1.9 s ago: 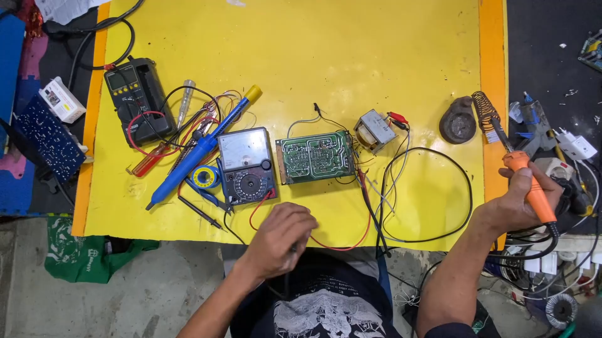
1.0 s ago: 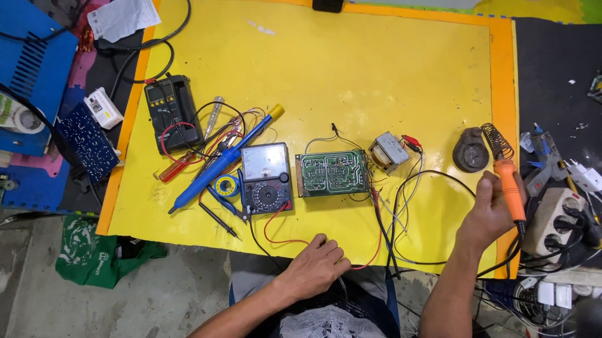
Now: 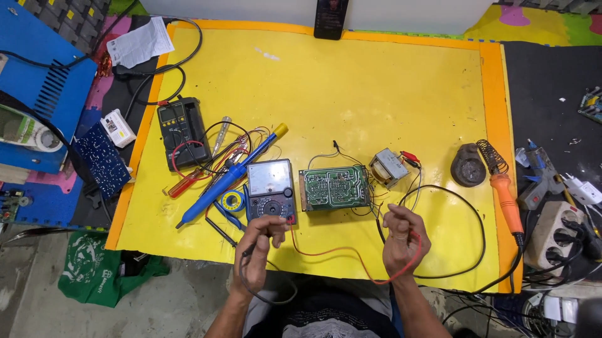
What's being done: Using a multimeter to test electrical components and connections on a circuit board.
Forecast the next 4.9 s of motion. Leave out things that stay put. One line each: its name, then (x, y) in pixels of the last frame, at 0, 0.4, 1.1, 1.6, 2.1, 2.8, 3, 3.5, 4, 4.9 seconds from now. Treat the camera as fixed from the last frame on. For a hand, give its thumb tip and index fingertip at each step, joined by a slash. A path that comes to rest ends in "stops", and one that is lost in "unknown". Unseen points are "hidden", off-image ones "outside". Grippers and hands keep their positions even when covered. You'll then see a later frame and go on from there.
red multimeter probe: (414, 235) (363, 231) (358, 181) (368, 192) (360, 190) (353, 202) stops
black multimeter probe: (250, 248) (300, 234) (300, 202) (302, 212) (299, 205) (292, 213) stops
left hand: (265, 239)/(283, 221) (307, 230)/(328, 217) (310, 194)/(309, 182) (314, 201)/(316, 192) (308, 194)/(308, 185) (307, 201)/(311, 195) (304, 202)/(310, 198) (305, 202)/(310, 198) stops
right hand: (401, 220)/(394, 207) (344, 220)/(337, 206) (326, 207)/(348, 164) (347, 196)/(357, 169) (349, 185)/(351, 176) (335, 196)/(334, 191) stops

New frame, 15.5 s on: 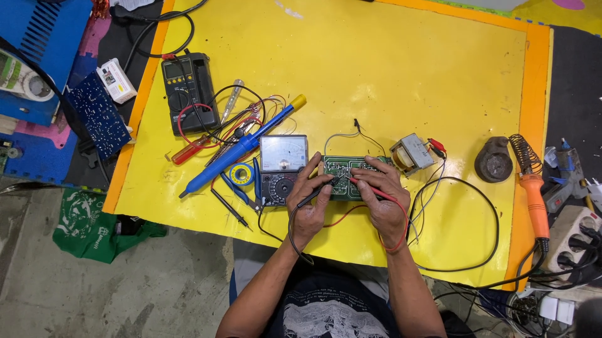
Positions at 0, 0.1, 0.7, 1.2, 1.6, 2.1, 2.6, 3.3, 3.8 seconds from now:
red multimeter probe: (372, 188) (372, 188) (371, 187) (371, 187) (373, 192) (374, 198) stops
right hand: (357, 181)/(354, 177) (357, 181)/(354, 177) (356, 180)/(355, 176) (356, 180)/(354, 176) (356, 186)/(355, 180) (355, 190)/(355, 185) stops

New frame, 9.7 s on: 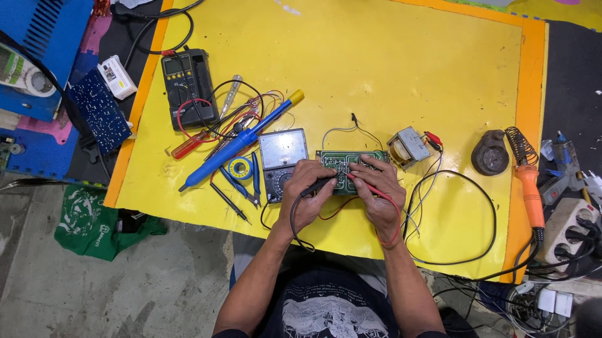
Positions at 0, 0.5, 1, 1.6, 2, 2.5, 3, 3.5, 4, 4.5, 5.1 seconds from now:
red multimeter probe: (368, 186) (367, 185) (369, 185) (369, 185) (367, 184) (367, 183) (367, 183) (366, 171) (377, 177) stops
right hand: (353, 178)/(350, 174) (353, 177)/(351, 173) (352, 177)/(351, 173) (351, 176)/(351, 170) (350, 176)/(350, 171) (351, 175)/(350, 170) (351, 176)/(351, 170) (348, 166)/(350, 162) (363, 168)/(360, 164) (357, 171)/(356, 169) (358, 171)/(355, 168)

